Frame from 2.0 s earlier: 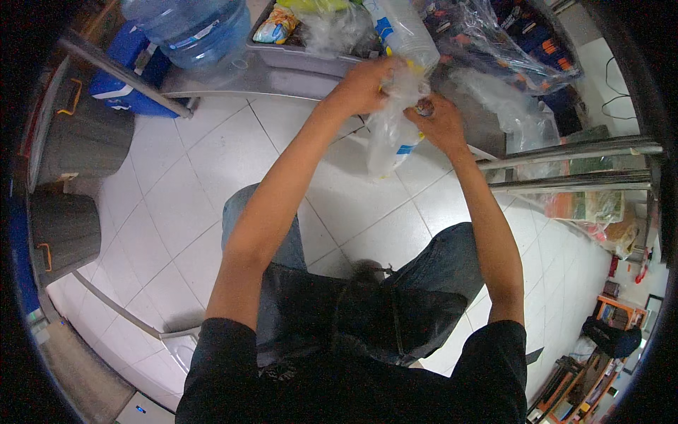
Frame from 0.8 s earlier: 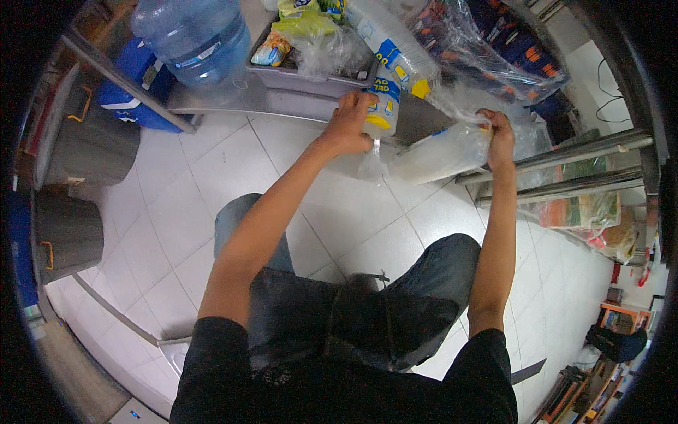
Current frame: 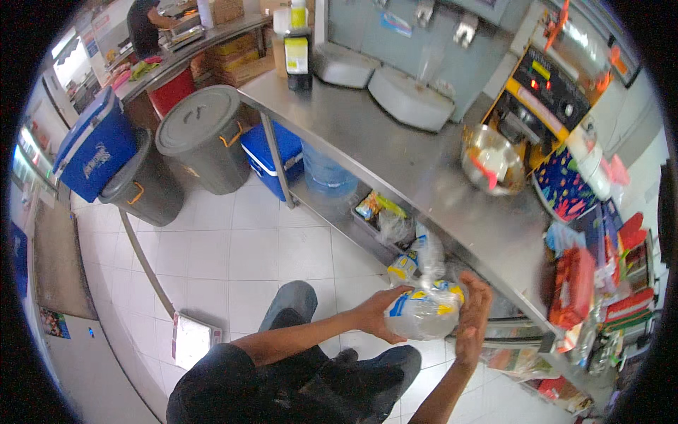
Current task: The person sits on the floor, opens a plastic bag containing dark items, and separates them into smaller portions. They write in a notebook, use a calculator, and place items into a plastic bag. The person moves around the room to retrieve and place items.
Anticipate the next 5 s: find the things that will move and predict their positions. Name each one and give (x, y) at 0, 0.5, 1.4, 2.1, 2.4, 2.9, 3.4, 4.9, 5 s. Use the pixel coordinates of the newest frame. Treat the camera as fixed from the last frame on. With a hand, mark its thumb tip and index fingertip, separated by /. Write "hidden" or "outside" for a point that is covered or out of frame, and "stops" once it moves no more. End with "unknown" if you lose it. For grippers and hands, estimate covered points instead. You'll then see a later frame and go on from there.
short sleeve of clear plastic cups: (426, 312) (231, 14) (261, 49) hidden hidden hidden hidden hidden hidden
long sleeve of plastic cups with blue and yellow label: (428, 250) (428, 250) (428, 250) (428, 250) (423, 225) (443, 244) (430, 239) hidden hidden
sleeve of plastic cups with blue and yellow label: (403, 268) (403, 268) (403, 268) (403, 268) (403, 268) (413, 255) (414, 256) hidden hidden
left hand: (401, 339)/(411, 289) (259, 22)/(223, 25) (274, 31)/(240, 26) (303, 274)/(297, 259) (361, 306)/(356, 295) (397, 279)/(390, 272) (419, 272)/(411, 270) (103, 338)/(107, 341) (105, 340)/(110, 343)
right hand: (472, 317)/(465, 283) (368, 391)/(359, 388) (331, 384)/(325, 384) (421, 312)/(429, 304) (423, 252)/(449, 238) (439, 264)/(449, 265) (430, 249)/(444, 249) (200, 218)/(208, 219) (192, 214)/(200, 214)

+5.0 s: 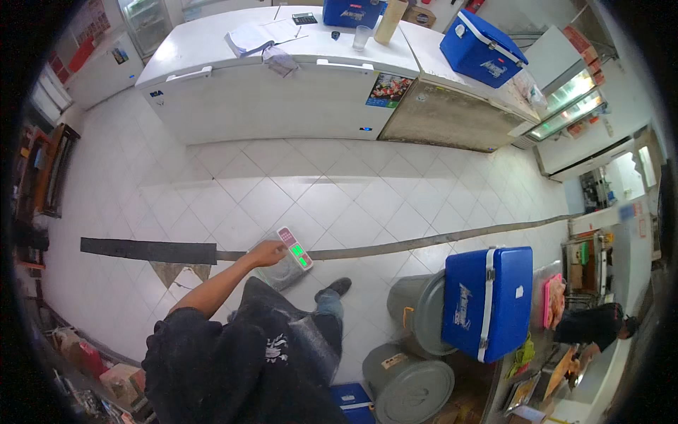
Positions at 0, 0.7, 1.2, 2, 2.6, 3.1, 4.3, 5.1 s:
digital weighing scale: (284, 261) (275, 246) stops
open white notebook: (263, 37) (263, 37) (263, 37) (263, 37) (262, 37) (262, 51) (263, 41) (265, 54)
ballpoint pen: hidden (296, 29) (296, 29) (314, 29) (313, 27) (309, 26) hidden (271, 19)
left hand: (279, 253)/(279, 247) (269, 287)/(266, 290) (267, 128)/(269, 136) (296, 40)/(293, 34) (285, 31)/(283, 31) (248, 52)/(244, 59) (243, 40)/(235, 39) (231, 47)/(230, 53)
right hand: (318, 379)/(317, 379) (409, 228)/(405, 229) (327, 75)/(326, 83) (314, 35)/(312, 38) (315, 34)/(313, 36) (319, 25)/(311, 32) (284, 39)/(278, 34) (270, 24)/(268, 23)

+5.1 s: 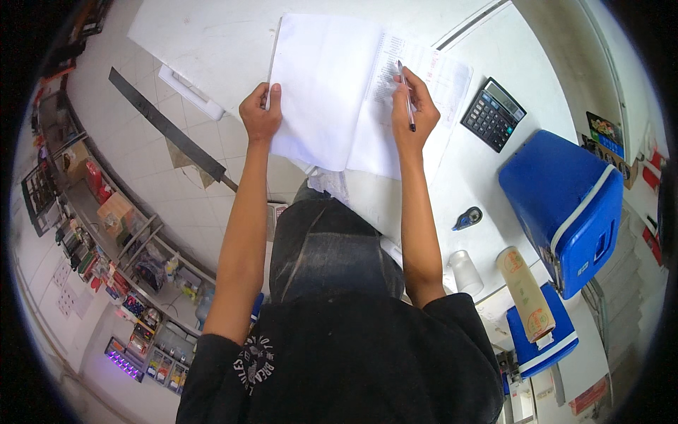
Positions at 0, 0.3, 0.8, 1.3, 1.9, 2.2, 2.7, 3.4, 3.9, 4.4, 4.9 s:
ballpoint pen: (407, 95) (404, 85) (442, 90) (459, 94) (457, 91) (459, 91) (459, 91) (481, 145) (479, 184) (456, 150) (454, 142)
right hand: (401, 87)/(404, 73) (392, 75)/(395, 70) (429, 75)/(435, 74) (445, 78)/(449, 85) (442, 77)/(446, 85) (443, 77)/(447, 86) (446, 77)/(448, 86) (472, 113)/(448, 115) (469, 159)/(450, 157) (438, 134)/(450, 135) (430, 134)/(454, 134)

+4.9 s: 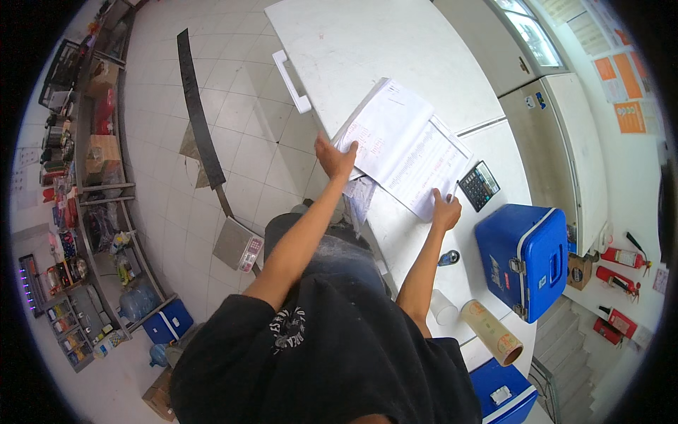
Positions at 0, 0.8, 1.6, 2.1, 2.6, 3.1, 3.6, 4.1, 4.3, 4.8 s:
digital weighing scale: (238, 246) (238, 246) (238, 246) (238, 246) (238, 246) (238, 246) (238, 246) (238, 246) (238, 246) (270, 240)
open white notebook: (405, 148) (400, 131) (212, 71) (138, 190) (144, 235) (136, 226) (141, 202) (155, 209) stops
ballpoint pen: (453, 192) (452, 170) hidden hidden hidden hidden hidden hidden (156, 203) hidden
small plastic bag of paper slips: (358, 198) (323, 219) (228, 162) (135, 192) hidden hidden hidden hidden hidden hidden
left hand: (357, 147)/(323, 136) (328, 140)/(324, 126) (134, 179)/(129, 165) (111, 241)/(110, 246) (114, 268)/(119, 270) (110, 259)/(113, 261) (129, 238)/(134, 237) (160, 238)/(162, 240) (190, 237)/(192, 236) (274, 224)/(276, 222)
right hand: (434, 191)/(448, 197) (428, 173)/(442, 155) (263, 141)/(260, 144) (121, 181)/(134, 203) (103, 234)/(108, 234) (99, 230)/(104, 230) (114, 218)/(119, 216) (148, 214)/(154, 210) (155, 204)/(159, 199) (149, 168)/(151, 165)

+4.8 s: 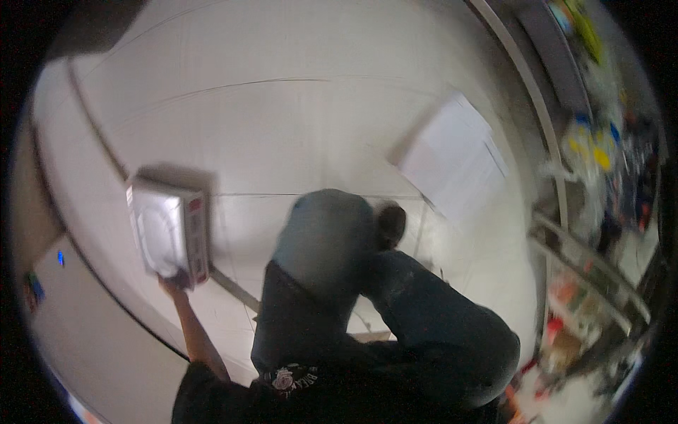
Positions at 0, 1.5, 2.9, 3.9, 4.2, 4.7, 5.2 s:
digital weighing scale: (167, 231) (209, 122) stops
black calculator: hidden hidden hidden hidden hidden outside (319, 268)
left hand: (167, 269)/(174, 261) (220, 260)/(216, 246) unknown
right hand: (447, 283)/(446, 283) (419, 245)/(414, 241) (130, 404)/(140, 409) outside outside (251, 407)/(262, 390) (354, 240)/(342, 241)

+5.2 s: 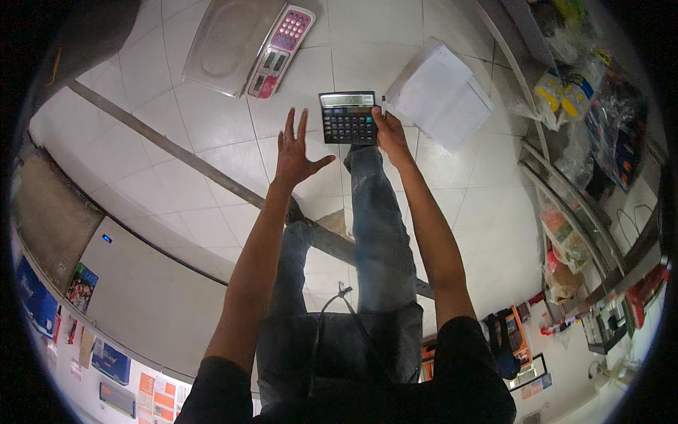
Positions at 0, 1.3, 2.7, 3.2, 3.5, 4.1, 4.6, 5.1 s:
ballpoint pen: hidden (402, 47) hidden hidden (597, 47) hidden hidden hidden
black calculator: (349, 118) (382, 38) stops
clear plastic bag of dark items: (561, 43) (561, 43) (561, 43) (542, 20) (557, 33) (602, 63) (524, 144) (485, 156)
left hand: (332, 156)/(306, 109) (277, 119)/(280, 105) (421, 60)/(423, 55) (423, 71)/(426, 65) (404, 66)/(406, 61) (398, 60)/(405, 54) (461, 126)/(474, 87) (478, 140)/(477, 121)
right hand: (375, 107)/(367, 113) (395, 47)/(401, 48) (564, 44)/(580, 47) (540, 25)/(552, 20) (583, 39)/(589, 43) unknown

